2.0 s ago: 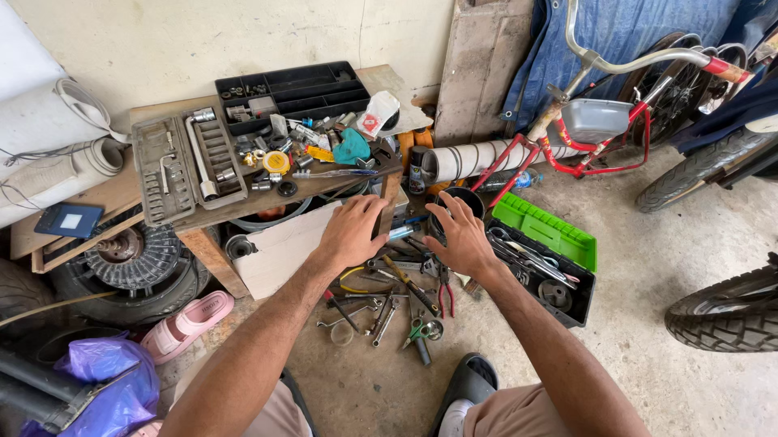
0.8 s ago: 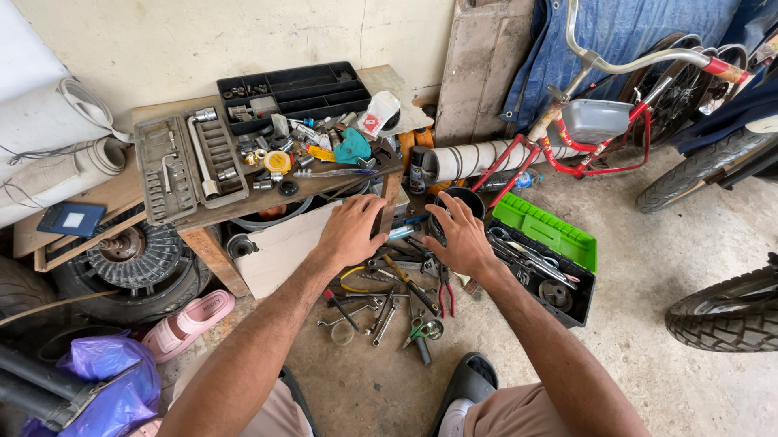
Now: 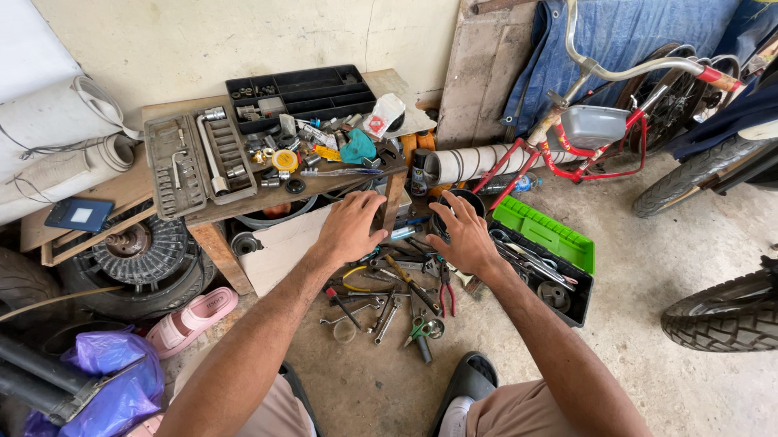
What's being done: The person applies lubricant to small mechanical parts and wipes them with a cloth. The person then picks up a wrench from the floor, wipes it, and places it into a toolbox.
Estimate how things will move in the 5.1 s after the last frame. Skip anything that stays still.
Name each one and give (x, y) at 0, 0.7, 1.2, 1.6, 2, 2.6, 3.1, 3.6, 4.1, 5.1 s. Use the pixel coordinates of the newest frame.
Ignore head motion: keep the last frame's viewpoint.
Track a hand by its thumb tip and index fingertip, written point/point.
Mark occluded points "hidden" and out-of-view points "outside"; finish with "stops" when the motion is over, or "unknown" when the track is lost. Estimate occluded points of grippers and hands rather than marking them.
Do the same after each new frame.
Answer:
blue and white toothbrush: (342, 172) (342, 172) (342, 172) (342, 172) (342, 172) (342, 172) (342, 172) (342, 172) (326, 177) (347, 119)
left hand: (384, 235)/(380, 198) (372, 218)/(367, 180) (340, 213)/(334, 179) (300, 214)/(293, 181) (277, 191)/(268, 165) (285, 159)/(279, 142) (288, 151)/(282, 137) (317, 143)/(312, 129) (337, 147)/(333, 136) (347, 142)/(345, 137)
right hand: (428, 240)/(433, 204) (419, 231)/(423, 192) (391, 235)/(388, 192) (356, 230)/(342, 186) (323, 207)/(313, 167) (329, 163)/(322, 136) (329, 152)/(325, 139) (328, 170)/(326, 159) (340, 192)/(342, 180) (358, 125)/(356, 126)

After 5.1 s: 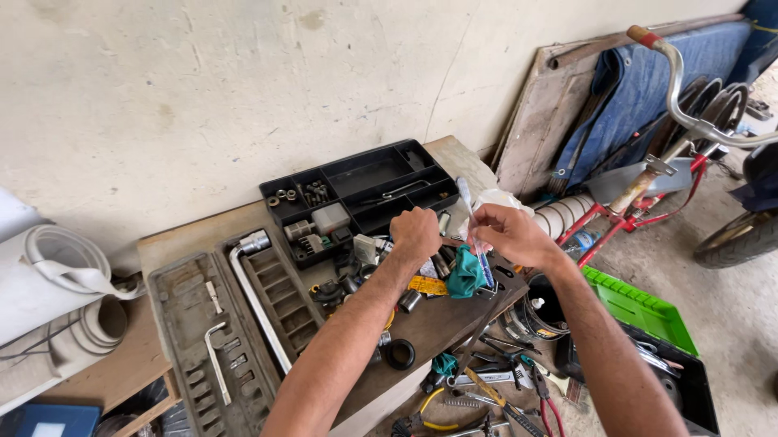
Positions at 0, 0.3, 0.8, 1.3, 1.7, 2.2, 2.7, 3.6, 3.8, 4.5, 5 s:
blue and white toothbrush: (475, 233) (465, 229) (481, 221) (484, 209) (519, 182) (513, 184) (505, 179) (481, 179) (453, 190) stops
spark plug with white insulator: hidden hidden hidden (441, 202) (465, 182) (459, 144) (433, 161) (391, 168) (390, 163) (406, 178) (411, 185)
left hand: (433, 239)/(426, 232) (434, 236)/(423, 229) (433, 231)/(420, 215) (427, 190)/(420, 179) (450, 169)/(444, 164) (460, 148)/(461, 131) (435, 169)/(437, 157) (400, 180)/(389, 157) (398, 178)/(391, 158) (395, 174)/(413, 157) (398, 177)/(417, 151)
right hand: (477, 232)/(471, 232) (465, 224)/(461, 219) (476, 213)/(467, 210) (472, 204)/(466, 208) (496, 184)/(490, 189) (503, 172)/(480, 171) (492, 178)/(495, 168) (473, 185)/(471, 168) (443, 190)/(443, 174) (446, 182)/(447, 166) (447, 189)/(445, 173)

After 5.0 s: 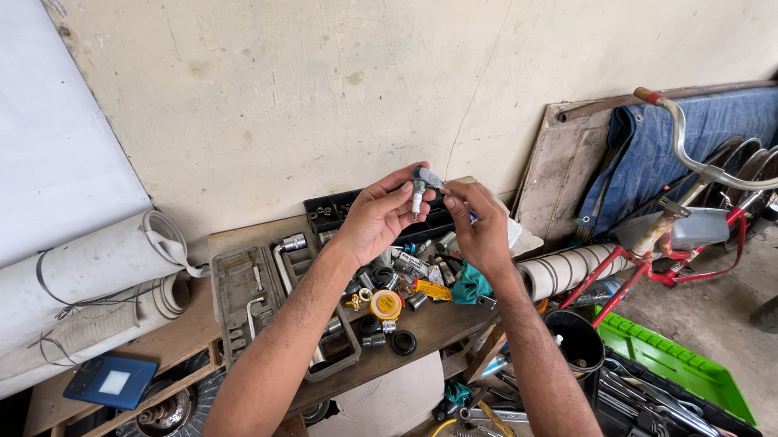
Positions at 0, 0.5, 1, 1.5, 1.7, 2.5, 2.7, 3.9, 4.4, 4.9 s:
blue and white toothbrush: (452, 194) (465, 198) (467, 200) (469, 202) (486, 200) (468, 204) (476, 205) (450, 286) stops
spark plug with white insulator: (418, 194) (426, 196) (432, 196) (431, 197) (425, 198) (420, 195) (415, 195) (404, 230) (419, 222) (435, 186)
left hand: (408, 186)/(425, 169) (416, 191)/(423, 172) (423, 191)/(429, 181) (420, 185)/(420, 187) (413, 184)/(415, 186) (432, 203)/(419, 168) (427, 203)/(412, 167) (407, 229)/(398, 223) (378, 208)/(376, 208) (363, 206)/(364, 206)
right hand: (447, 199)/(447, 187) (466, 199)/(462, 188) (468, 204)/(462, 197) (470, 206)/(466, 198) (482, 201)/(477, 195) (464, 207)/(462, 195) (474, 206)/(473, 193) (418, 252)/(422, 225) (422, 230)/(420, 217) (436, 195)/(435, 190)

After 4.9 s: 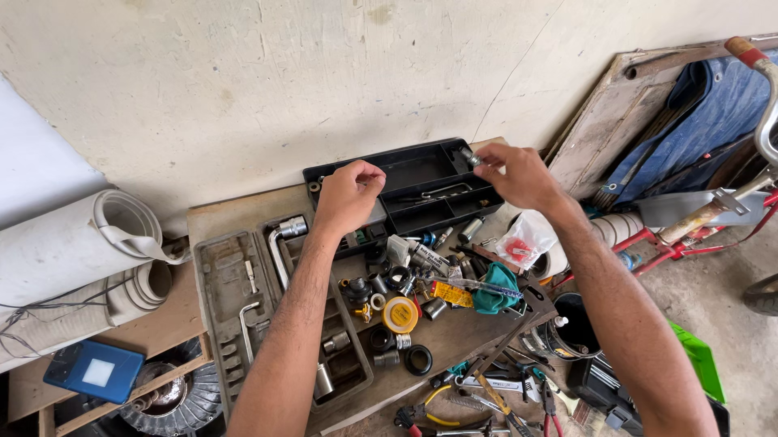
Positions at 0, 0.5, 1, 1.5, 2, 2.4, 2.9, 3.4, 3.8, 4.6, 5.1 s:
blue and white toothbrush: (479, 286) (479, 286) (479, 286) (479, 286) (479, 286) (479, 286) (479, 286) (479, 286) (495, 277) (530, 257) (563, 211)
spark plug with white insulator: (472, 158) (419, 211) (405, 215) (407, 218) (409, 220) (411, 221) (412, 220) hidden hidden hidden hidden
spark plug with white insulator: (442, 238) (442, 238) (442, 238) (442, 238) (442, 238) (442, 238) (442, 238) (442, 238) (451, 223) (469, 192) (516, 179)
left hand: (381, 179)/(381, 177) (359, 169)/(362, 167) (368, 189)/(372, 182) (344, 176)/(354, 176) (335, 178)/(342, 181) (345, 185)/(343, 182) (366, 187)/(363, 184) (443, 222)/(437, 214) (448, 237)/(448, 233) (470, 191)/(466, 186) (505, 176)/(510, 167)
right hand: (472, 170)/(471, 162) (429, 217)/(424, 207) (419, 214)/(415, 209) (421, 218)/(417, 214) (419, 219)/(417, 217) (420, 219)/(423, 216) (418, 222)/(423, 214) (471, 232)/(474, 226) (478, 275)/(483, 266) (528, 263)/(526, 253) (567, 213)/(553, 202)

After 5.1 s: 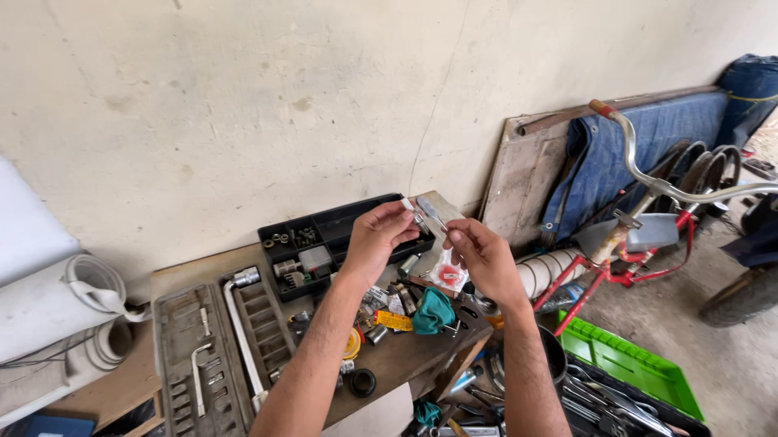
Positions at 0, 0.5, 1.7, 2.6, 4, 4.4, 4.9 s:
blue and white toothbrush: (450, 233) (437, 233) (426, 232) (429, 227) (421, 246) (419, 248) (412, 251)
spark plug with white insulator: (415, 215) (384, 207) (361, 201) (379, 217) (369, 247) (365, 251) (361, 256)
left hand: (407, 214)/(412, 208) (386, 208)/(389, 208) (350, 197)/(356, 197) (370, 216)/(382, 203) (366, 251)/(368, 242) (354, 255)/(360, 249) (352, 256)/(352, 256)
right hand: (452, 234)/(444, 229) (432, 239)/(432, 231) (419, 241)/(420, 232) (424, 236)/(416, 229) (418, 251)/(421, 248) (417, 250)/(419, 249) (409, 253)/(409, 254)

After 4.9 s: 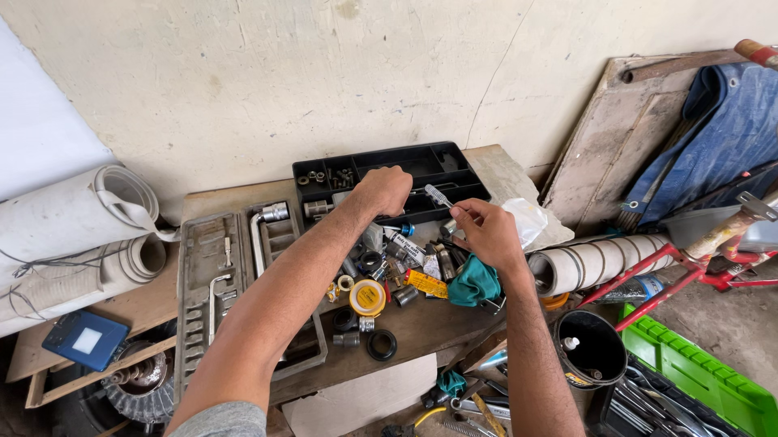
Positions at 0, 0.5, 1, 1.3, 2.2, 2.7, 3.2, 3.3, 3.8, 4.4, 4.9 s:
blue and white toothbrush: (457, 211) (447, 212) (422, 203) (398, 225) (416, 225) (429, 240) (422, 253) (418, 254) (412, 255) (408, 255) (390, 230)
left hand: (390, 207)/(389, 208) (391, 217)/(392, 212) (372, 225)/(370, 223) (351, 257)/(343, 252) (348, 264)/(341, 257) (356, 287)/(352, 276) (345, 296)/(341, 289) (346, 297)/(344, 286) (350, 318)/(345, 298) (398, 314)/(384, 287) (395, 288)/(382, 276)
right hand: (452, 213)/(452, 214) (442, 213)/(445, 214) (418, 211)/(422, 203) (397, 230)/(398, 223) (414, 234)/(413, 226) (424, 251)/(424, 238) (412, 260)/(407, 245) (407, 262)/(400, 243) (398, 256)/(393, 239) (398, 256)/(389, 242) (397, 233)/(384, 223)

